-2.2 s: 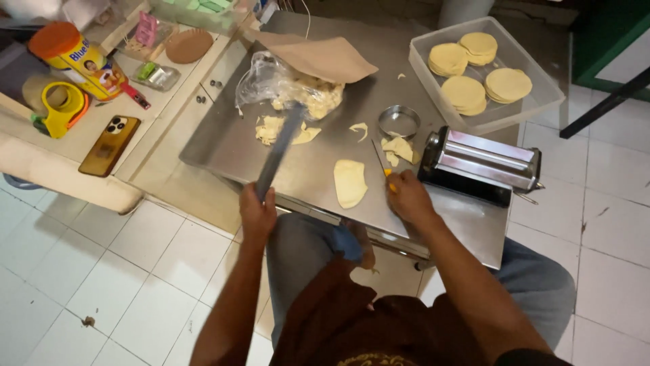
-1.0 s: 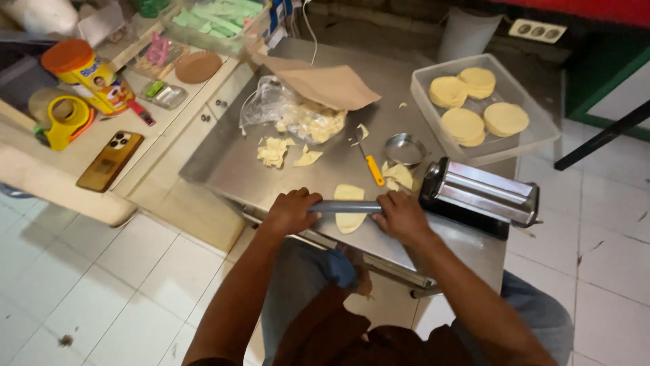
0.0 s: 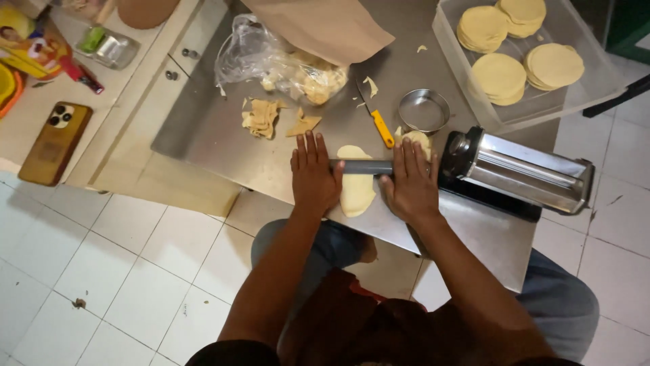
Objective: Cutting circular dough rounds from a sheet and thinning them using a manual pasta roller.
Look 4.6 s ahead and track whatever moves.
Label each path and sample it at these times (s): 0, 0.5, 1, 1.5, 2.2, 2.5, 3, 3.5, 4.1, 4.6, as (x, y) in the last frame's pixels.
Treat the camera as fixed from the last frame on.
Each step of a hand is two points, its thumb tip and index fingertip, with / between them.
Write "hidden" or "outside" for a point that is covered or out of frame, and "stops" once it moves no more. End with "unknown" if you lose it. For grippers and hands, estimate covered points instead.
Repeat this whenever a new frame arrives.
gray rolling pin: (361, 167) (358, 167) (357, 200) (404, 211) (476, 199) (477, 200) (473, 194) (475, 191) (432, 193) (328, 156)
flattened dough sheet: (355, 182) (355, 182) (355, 182) (355, 182) (359, 187) (373, 207) (348, 142) (349, 136) (356, 169) (356, 169)
left hand: (344, 162)/(320, 135) (328, 122)/(304, 93) (335, 200)/(312, 169) (343, 201)/(340, 185) (353, 151)/(356, 146) (365, 167)/(368, 161) (360, 182)/(358, 177) (354, 170)/(352, 167) (349, 201)/(357, 183) (295, 170)/(292, 147)
right hand: (383, 176)/(397, 144) (381, 125)/(407, 92) (378, 208)/(389, 173) (429, 249)/(441, 232) (463, 248)/(471, 250) (459, 251)/(469, 254) (457, 247)/(468, 252) (457, 243)/(467, 250) (444, 238)/(453, 231) (366, 155)/(363, 138)

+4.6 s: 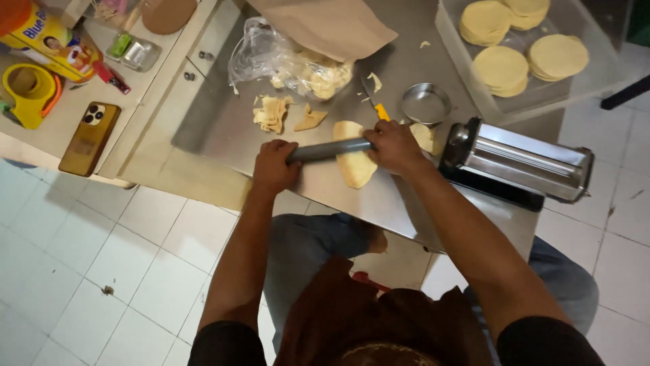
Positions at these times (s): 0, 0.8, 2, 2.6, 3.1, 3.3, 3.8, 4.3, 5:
gray rolling pin: (331, 149) (342, 177) (347, 168) (337, 111) (329, 122) (334, 129) (337, 119) (344, 143) (339, 165)
left hand: (300, 164)/(297, 142) (321, 173)/(300, 148) (320, 173)/(311, 162) (295, 70)/(285, 61) (298, 129)/(305, 107) (301, 133)/(308, 106) (317, 132)/(329, 109) (323, 151)/(325, 132) (332, 152)/(311, 128)
right hand: (367, 149)/(364, 132) (363, 171)/(372, 142) (375, 159)/(386, 154) (363, 69)/(372, 65) (372, 120)/(364, 106) (373, 134)/(373, 111) (373, 127)/(366, 107) (372, 144)/(369, 127) (359, 145)/(364, 119)

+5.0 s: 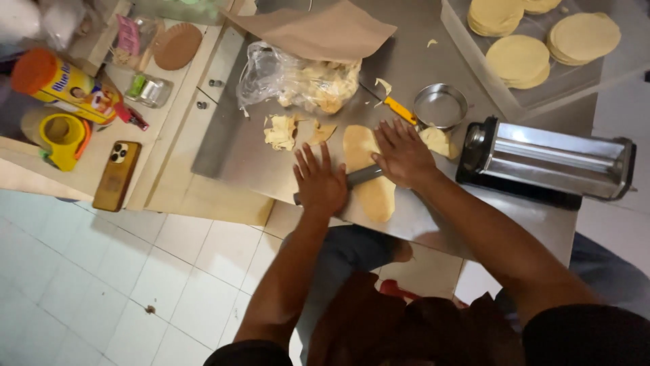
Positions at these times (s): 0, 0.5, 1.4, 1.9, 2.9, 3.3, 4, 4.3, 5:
gray rolling pin: (352, 180) (385, 215) (339, 122) (325, 127) stops
flattened dough sheet: (369, 173) (369, 173) (369, 173) (378, 174) outside outside outside outside outside
pasta roller crank handle: (625, 197) (625, 197) (625, 197) (625, 197) (625, 197) (572, 212) (596, 167) (617, 235) (641, 232)
left hand: (345, 166)/(322, 143) (361, 245)/(354, 212) (316, 154)/(305, 130) (357, 132)/(352, 123) (615, 148)/(635, 99) outside outside outside outside
right hand: (373, 156)/(375, 128) (416, 236)/(416, 203) (466, 249)/(479, 222) (465, 245)/(480, 219) (603, 225)/outside (546, 263)/(561, 224) (608, 150)/(603, 155) (608, 290)/(605, 277) (641, 291)/(637, 282)

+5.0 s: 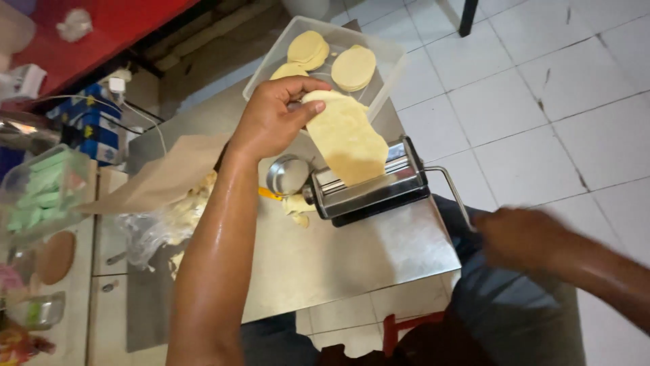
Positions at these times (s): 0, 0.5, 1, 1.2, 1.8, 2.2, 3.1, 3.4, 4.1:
flattened dough sheet: (346, 137) (353, 140) (351, 152) (351, 151) (356, 160) (351, 154) (353, 159) (351, 158) (357, 163)
pasta roller crank handle: (456, 195) (445, 179) (426, 164) (451, 194) (441, 178) (428, 125) (449, 179) (445, 136) (445, 140)
left hand: (323, 103)/(330, 88) (329, 114)/(334, 95) (330, 132)/(336, 100) (338, 131)/(346, 105) (346, 154)/(355, 124) (338, 139)/(331, 102) (342, 145)/(331, 102) (338, 145)/(321, 109) (341, 160)/(330, 118)
right hand: (488, 242)/(486, 233) (452, 211)/(452, 213) (422, 147)/(427, 151) (474, 241)/(474, 233) (439, 220)/(453, 216) (421, 94)/(426, 94) (446, 220)/(455, 212) (459, 92)/(472, 115) (453, 108)/(486, 110)

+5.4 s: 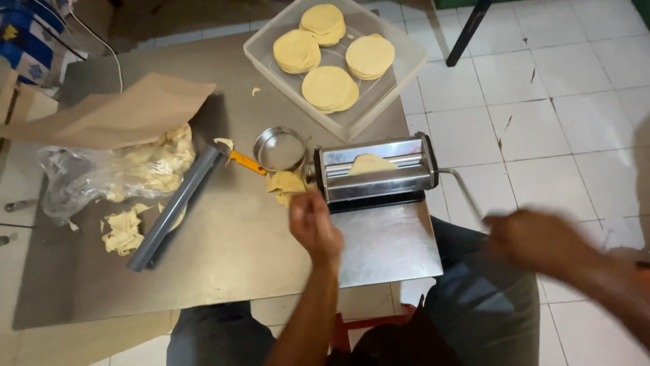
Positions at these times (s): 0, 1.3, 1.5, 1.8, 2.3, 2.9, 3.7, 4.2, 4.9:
flattened dough sheet: (372, 165) (372, 165) (372, 165) hidden hidden hidden (367, 221) (386, 254) (431, 300)
pasta roller crank handle: (467, 193) (441, 179) (455, 198) (446, 129) (457, 203) (434, 171) (440, 188) stops
left hand: (321, 193)/(322, 193) (361, 199)/(368, 208) (362, 197)/(370, 206) (360, 197)/(368, 200) (367, 203)/(375, 201) (365, 202)/(368, 198) (392, 259)/(393, 236) (352, 291)/(363, 282) (347, 224)/(385, 213)
right hand: (487, 236)/(495, 237) (420, 199)/(423, 191) (471, 252)/(481, 247) (458, 89)/(465, 98) (465, 258)/(480, 248) (418, 164)/(418, 159) (371, 231)/(361, 233) (425, 236)/(378, 228) unknown

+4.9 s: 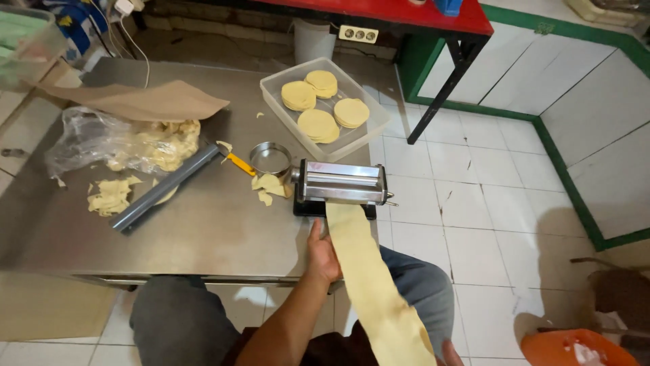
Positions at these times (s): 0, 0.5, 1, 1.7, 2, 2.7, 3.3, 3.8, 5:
flattened dough sheet: (374, 290) (413, 324) (355, 282) (257, 245) (256, 248) (282, 245) (301, 248) stops
left hand: (320, 218)/(349, 219) (371, 237)/(381, 238) (242, 216)/(237, 208) (117, 220)/(108, 214) (99, 227)/(104, 222) (183, 193)/(181, 184) (223, 202)/(221, 191) (272, 245)/(257, 215) (184, 169)/(176, 158)

